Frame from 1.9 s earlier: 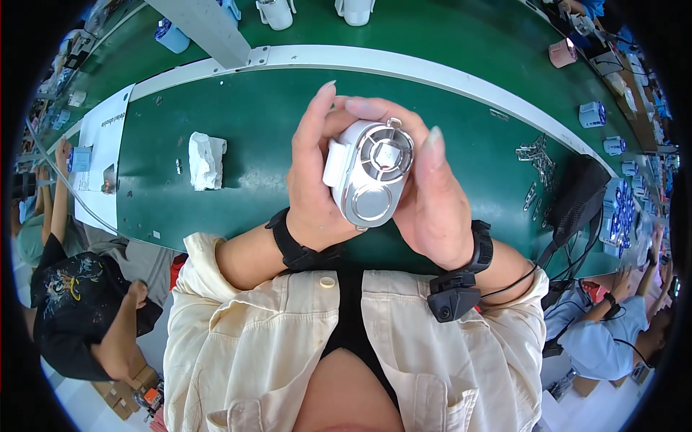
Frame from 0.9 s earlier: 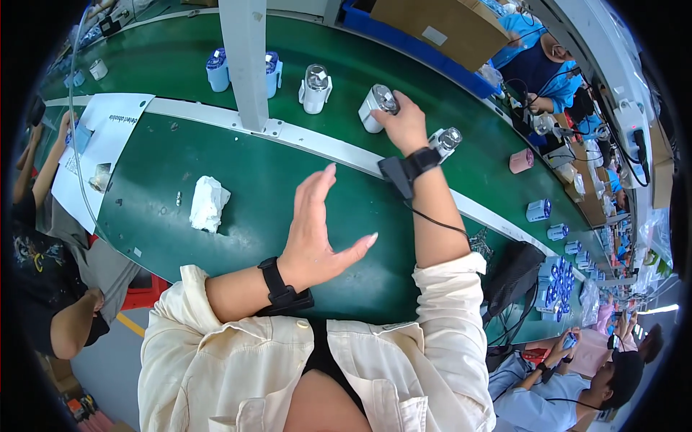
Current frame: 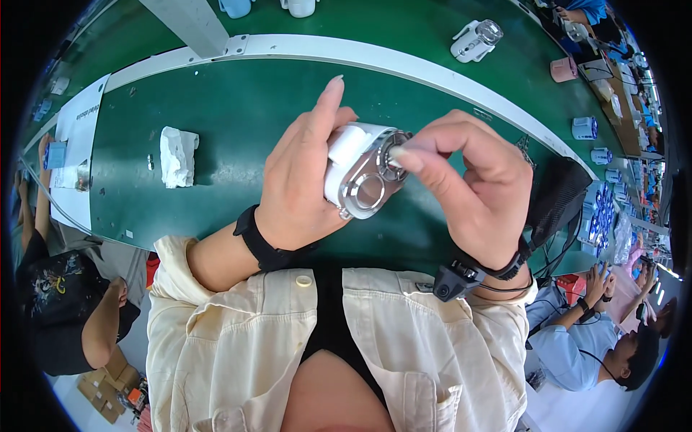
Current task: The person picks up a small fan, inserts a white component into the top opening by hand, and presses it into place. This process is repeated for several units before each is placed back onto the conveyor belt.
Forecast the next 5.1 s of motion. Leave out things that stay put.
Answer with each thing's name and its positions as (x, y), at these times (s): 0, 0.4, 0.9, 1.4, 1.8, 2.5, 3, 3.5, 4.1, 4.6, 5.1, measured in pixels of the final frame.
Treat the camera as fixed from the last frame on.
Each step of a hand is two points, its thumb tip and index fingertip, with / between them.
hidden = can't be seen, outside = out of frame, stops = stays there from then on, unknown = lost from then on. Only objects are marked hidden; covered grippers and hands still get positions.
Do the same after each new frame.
white mini fan with chrome top: (365, 168) (358, 163) (353, 160) (347, 156) (348, 160) (352, 158) (355, 169) (359, 167) (349, 166) (356, 184) (355, 196)
left hand: (386, 181)/(345, 78) (373, 162)/(326, 75) unknown
right hand: (400, 167)/(410, 156) (399, 144)/(405, 141) (389, 140)/(399, 137) (392, 153)/(396, 138) (385, 150)/(381, 113) (385, 138)/(328, 96) (401, 147)/(378, 85) (394, 172)/(392, 137) (392, 193)/(376, 133) (359, 173)/(337, 94) (374, 189)/(327, 108)

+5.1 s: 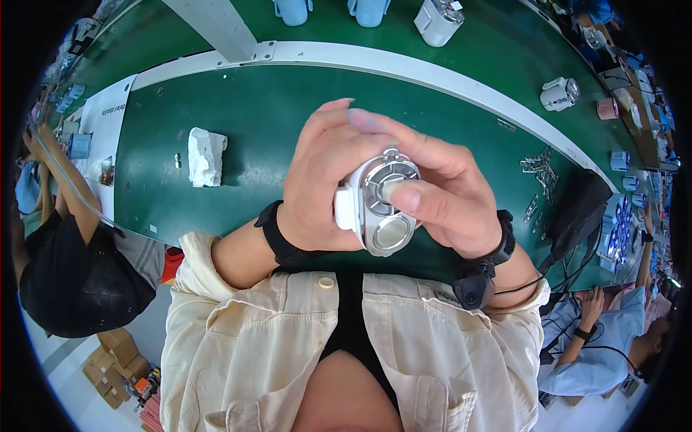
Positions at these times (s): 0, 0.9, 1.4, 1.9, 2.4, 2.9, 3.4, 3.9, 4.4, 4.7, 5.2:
white mini fan with chrome top: (379, 202) (517, 57) (570, 102) stops
white mini fan with chrome top: (439, 21) (439, 21) (463, 23) (394, 181) (384, 175) (381, 174) (375, 162) (386, 182) (382, 177) (387, 161) (516, 66)
left hand: (407, 207)/(389, 142) (406, 203)/(343, 84) (405, 196)/(345, 84) (411, 241)/(404, 106) (408, 190)/(379, 97) (407, 192)/(379, 102) (397, 171)/(368, 99) (408, 203)/(372, 116) (404, 200)/(371, 107) (410, 199)/(369, 95) (409, 199)/(363, 87)
right hand: (397, 196)/(353, 117) (524, 50)/(509, 43) (470, 33)/(492, 10) (445, 211)/(433, 121) (425, 170)/(421, 152) (423, 164)/(424, 148) (409, 176)/(410, 143) (389, 182)/(360, 129) (408, 148)/(363, 131) (401, 134)/(371, 117) (535, 48)/(531, 46)

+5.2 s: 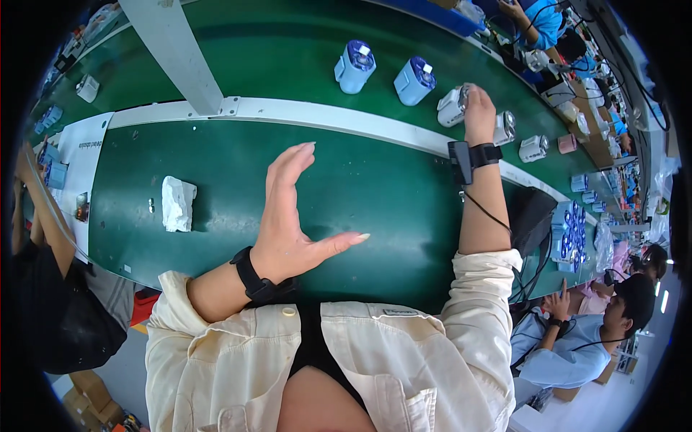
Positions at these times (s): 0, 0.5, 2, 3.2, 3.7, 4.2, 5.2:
white mini fan with chrome top: (454, 106) (488, 137) stops
blue mini fan with purple top: (414, 81) (397, 114) (321, 215) (318, 209) (321, 218) (323, 216) (379, 78)
blue mini fan with purple top: (355, 67) (355, 67) (355, 67) (355, 67) (355, 67) (355, 67) (434, 107)
left hand: (356, 240)/(313, 147) (350, 234)/(305, 142) (345, 230)/(305, 149) (342, 220)/(299, 146) (346, 239)/(305, 153) (351, 224)/(300, 146) (348, 227)/(295, 143)
right hand: (473, 86)/(470, 84) (408, 125)/(403, 92) (344, 205)/(348, 196) (339, 176)/(304, 173) (336, 211)/(306, 189) (331, 199)/(307, 182) (439, 95)/(457, 76)

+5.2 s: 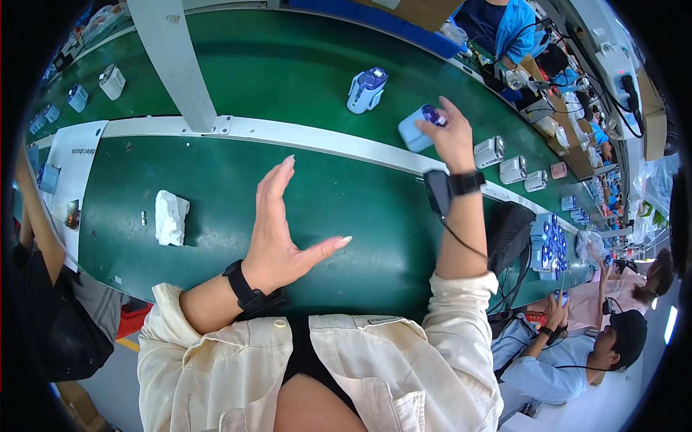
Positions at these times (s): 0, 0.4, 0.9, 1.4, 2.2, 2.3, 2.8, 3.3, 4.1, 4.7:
blue mini fan with purple top: (422, 127) (340, 239) (334, 225) (326, 217) (332, 226) (335, 229) (342, 230) (338, 221) (322, 217) (326, 211)
left hand: (339, 242)/(291, 161) (351, 283)/(344, 192) (341, 264)/(327, 186) (333, 240)/(315, 181) (340, 262)/(317, 186) (342, 268)/(325, 190) (347, 272)/(338, 200) (341, 256)/(326, 190) (333, 234)/(300, 181) (325, 220)/(300, 183)
right hand: (426, 116)/(444, 98) (369, 242)/(359, 187) (361, 216)/(365, 212) (349, 202)/(356, 200) (364, 204)/(353, 195) (366, 215)/(352, 198) (370, 235)/(356, 209) (353, 218)/(345, 200) (352, 217)/(357, 194) (351, 214)/(360, 198)

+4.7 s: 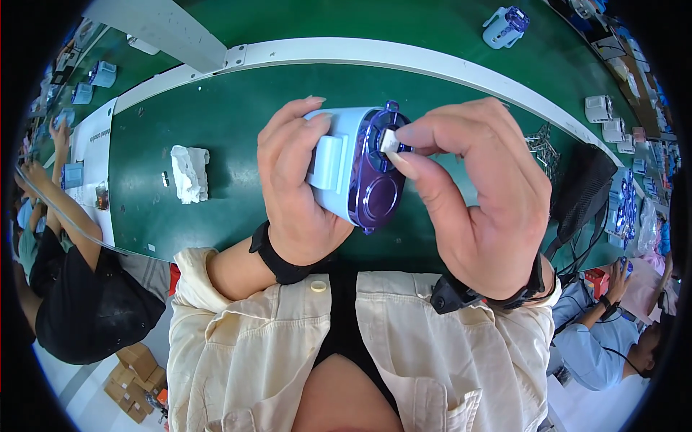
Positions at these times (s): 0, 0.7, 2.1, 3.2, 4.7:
blue mini fan with purple top: (357, 164) (360, 178) (387, 87) (525, 57) (525, 57)
white mini fan with chrome top: (142, 44) (142, 44) (142, 44) (150, 29) (350, 157)
left hand: (371, 159)/(323, 115) (382, 175)/(324, 124) (401, 181)/(329, 104) (360, 159)/(314, 116) (372, 162)/(338, 102)
right hand: (405, 159)/(418, 137) (381, 150)/(325, 107) (431, 44)/(393, 36) (197, 18)/outside (403, 153)/(402, 146)

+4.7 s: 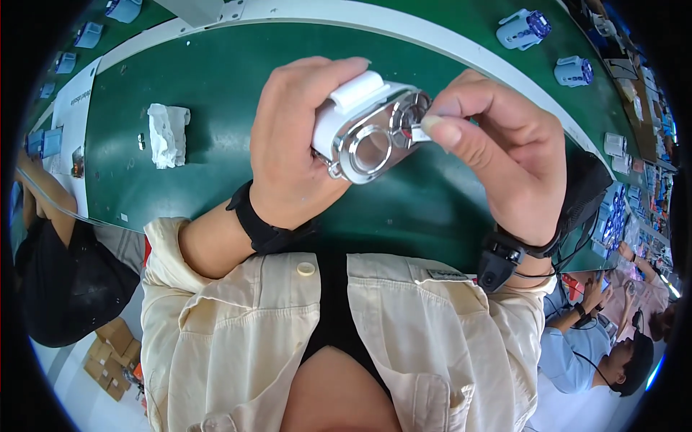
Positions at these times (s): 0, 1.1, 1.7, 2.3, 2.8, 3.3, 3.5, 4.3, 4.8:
white mini fan with chrome top: (368, 127) (368, 136) (375, 137) (380, 135) (373, 136) (374, 148) (349, 150) (342, 142) (351, 92)
left hand: (384, 137)/(363, 62) (373, 135)/(349, 58) (375, 140)/(347, 72) (364, 139)/(317, 69) (379, 151)/(317, 66) (399, 190)/(370, 78) (398, 176)/(362, 78) (396, 172)/(347, 71) (397, 155)/(339, 44)
right hand: (433, 130)/(432, 122) (405, 108)/(364, 53) (411, 107)/(350, 63) (407, 109)/(335, 58) (419, 47)/(319, 51) (405, 82)/(309, 57) (384, 125)/(309, 62) (364, 117)/(313, 67) (393, 47)/(348, 32)

